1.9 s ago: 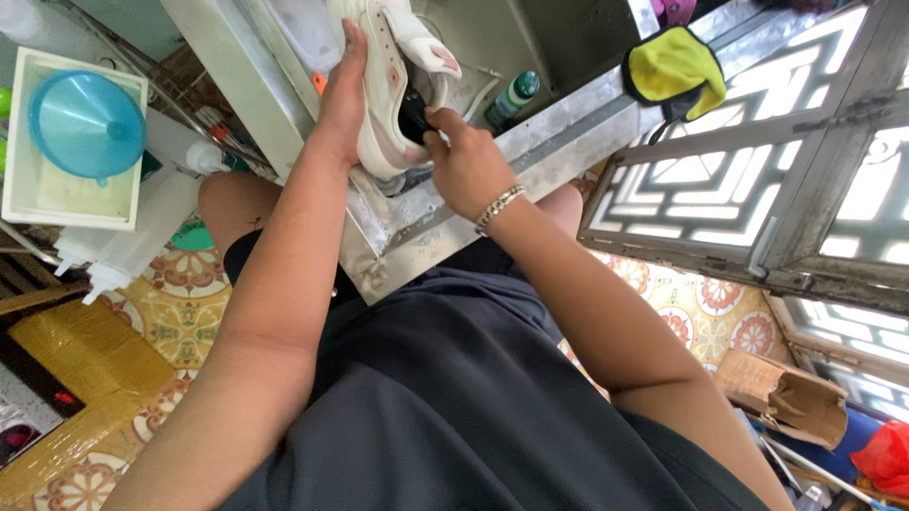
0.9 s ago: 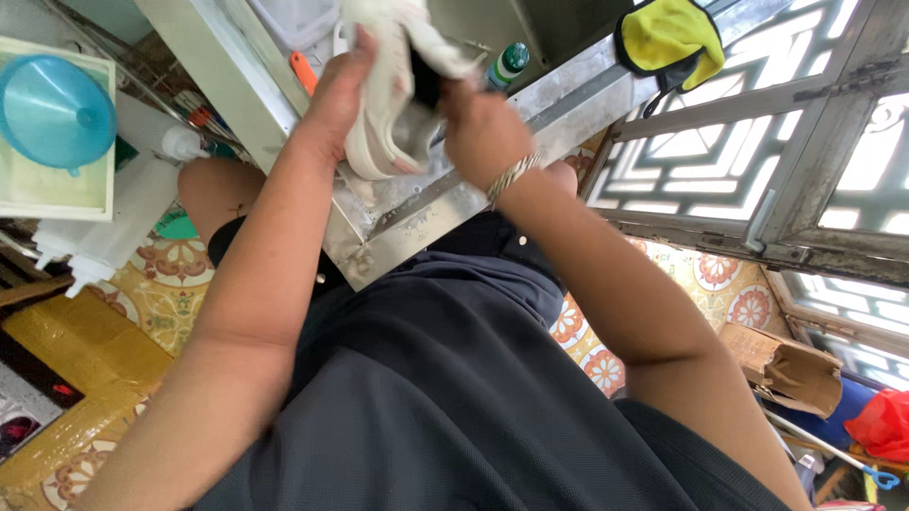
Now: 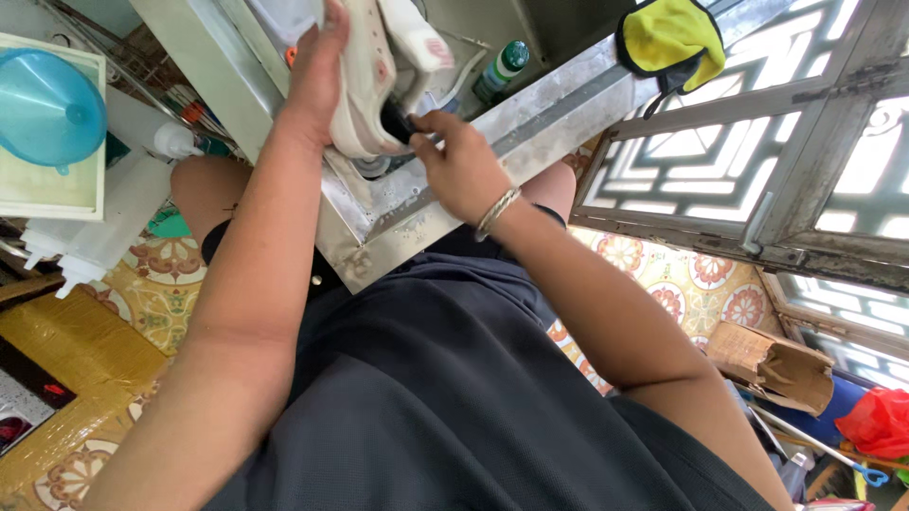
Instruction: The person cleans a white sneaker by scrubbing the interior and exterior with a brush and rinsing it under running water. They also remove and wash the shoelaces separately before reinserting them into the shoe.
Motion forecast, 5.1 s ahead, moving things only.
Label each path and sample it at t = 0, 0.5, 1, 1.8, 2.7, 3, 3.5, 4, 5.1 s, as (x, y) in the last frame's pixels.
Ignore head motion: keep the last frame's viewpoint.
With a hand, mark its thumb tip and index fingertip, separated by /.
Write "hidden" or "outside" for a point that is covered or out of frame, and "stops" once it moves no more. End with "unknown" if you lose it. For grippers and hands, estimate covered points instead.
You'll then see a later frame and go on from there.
white sneaker with pink accents: (374, 64) (389, 77) (384, 73) (382, 71) (392, 74) stops
black scrubbing brush: (401, 125) (426, 62) (424, 85) (418, 63) (428, 68) (436, 51) (423, 72) (427, 45) (432, 144)
left hand: (328, 10)/(374, 20) (364, 25)/(404, 45) (364, 25)/(399, 44) (361, 16)/(400, 42) (371, 26)/(397, 35) (386, 34)/(406, 46) (373, 22)/(412, 42) (377, 27)/(407, 47) (403, 37)/(421, 57)
right hand: (420, 142)/(419, 126) (436, 72)/(439, 62) (434, 102)/(443, 91) (429, 98)/(430, 77) (435, 105)/(439, 80) (437, 67)/(437, 44) (438, 110)/(433, 88) (436, 75)/(434, 47) (455, 172)/(450, 147)

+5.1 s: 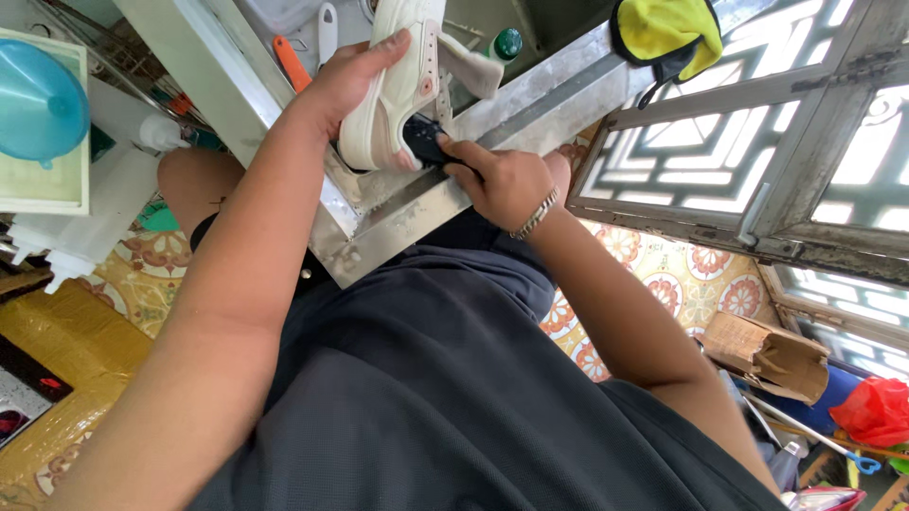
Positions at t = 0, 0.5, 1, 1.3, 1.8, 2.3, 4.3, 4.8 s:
white sneaker with pink accents: (398, 74) (415, 116) (426, 191) (429, 207) (443, 212) (444, 213) (374, 70) outside
black scrubbing brush: (432, 143) (496, 86) (459, 112) (449, 125) (458, 110) (477, 124) (453, 98) (453, 98)
left hand: (403, 34)/(422, 55) (368, 79)/(425, 94) (424, 116)/(418, 99) (435, 139)/(434, 116) (445, 147)/(451, 139) (447, 154)/(450, 151) outside outside
right hand: (455, 171)/(450, 147) (476, 136)/(486, 137) (451, 179)/(463, 149) (496, 163)/(490, 129) (480, 145)/(482, 122) (493, 150)/(497, 130) unknown

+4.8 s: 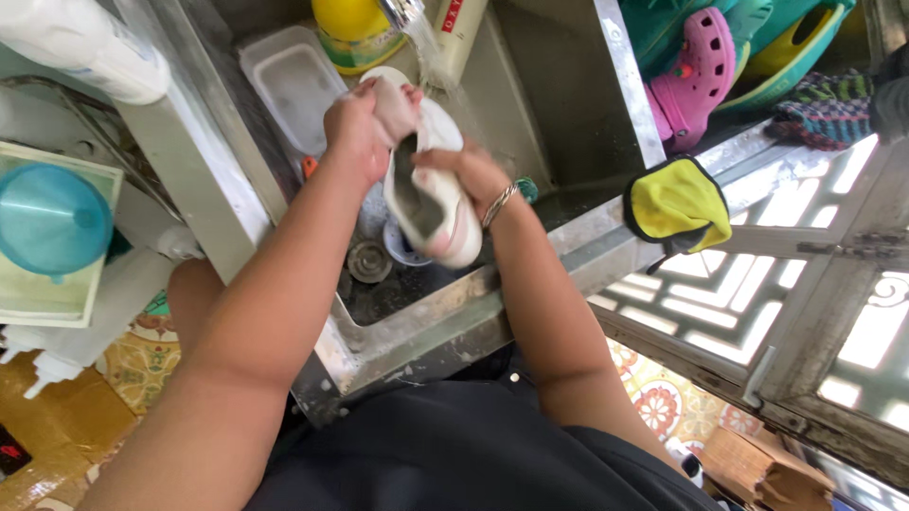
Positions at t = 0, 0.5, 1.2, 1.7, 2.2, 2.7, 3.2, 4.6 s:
white sneaker with pink accents: (423, 168) (478, 151) (478, 134) (479, 130) (489, 114) (485, 103) (489, 73) (487, 135)
left hand: (369, 85)/(387, 76) (434, 61)/(440, 49) (442, 47)/(454, 43) (449, 45)/(459, 33) (456, 27)/(465, 30) (452, 45)/(443, 37) (450, 94)/(455, 94) (432, 62)/(432, 59)
right hand: (416, 161)/(416, 145) (465, 127)/(458, 127) (466, 117)/(461, 116) (466, 110)/(459, 111) (478, 79)/(460, 89) (487, 63)/(468, 79) (509, 52)/(490, 58) (487, 131)/(479, 140)

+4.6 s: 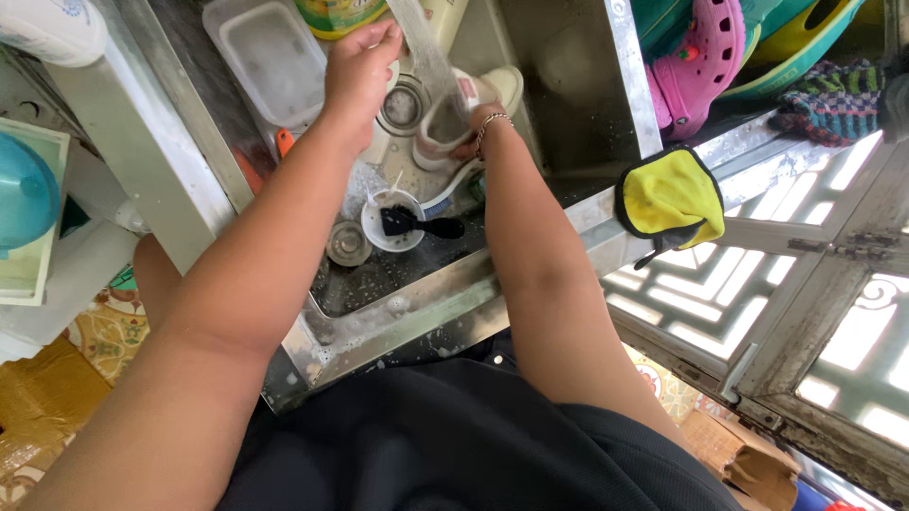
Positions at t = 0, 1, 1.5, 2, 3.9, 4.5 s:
white sneaker with pink accents: (463, 114) (416, 184) stops
black scrubbing brush: (419, 224) (419, 224) (462, 202) (456, 169) hidden (479, 162)
white shoelaces: (393, 207) (393, 207) (390, 224) (439, 148) (440, 165) (380, 190)
left hand: (397, 30)/(399, 27) (305, 72)/(328, 76) (391, 132)/(376, 126) (380, 201)/(389, 190) (398, 174)/(404, 131) (347, 184)/(353, 168)
right hand: (469, 108)/(461, 117) (406, 210)/(425, 197) (494, 209)/(484, 201) (479, 159)/(484, 153) (509, 136)/(493, 130) (396, 228)/(400, 215)

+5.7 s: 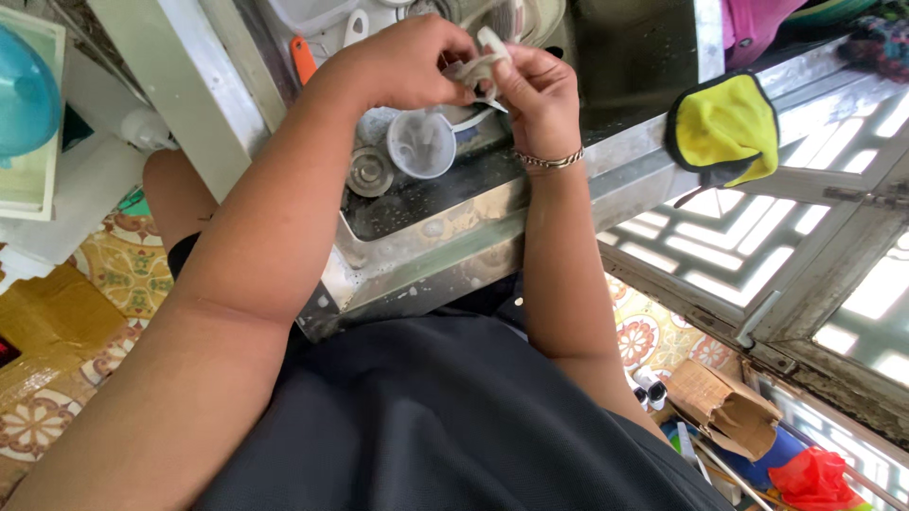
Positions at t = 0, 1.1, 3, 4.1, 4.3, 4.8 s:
white shoelaces: (476, 68) (448, 21) outside outside outside outside
left hand: (462, 99)/(469, 72) outside outside outside outside outside
right hand: (500, 62)/(490, 50) (466, 40)/outside (502, 10)/(501, 29) outside outside outside

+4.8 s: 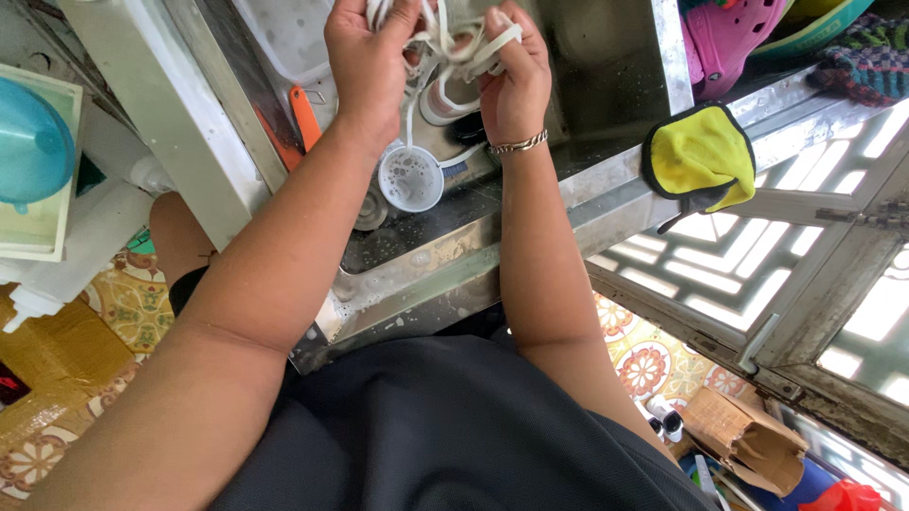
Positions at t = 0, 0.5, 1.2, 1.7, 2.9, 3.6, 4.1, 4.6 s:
white shoelaces: (452, 40) (499, 38) (516, 35) (541, 38) (532, 52) (489, 58) (421, 44) (483, 50)
left hand: outside (466, 53)/(440, 37) outside outside unknown
right hand: (502, 18)/(494, 23) (537, 7)/outside (565, 28)/(549, 13) (592, 25)/(571, 15) (577, 34)/(561, 26) (529, 45)/(526, 37) (436, 47)/(425, 69) (536, 3)/outside

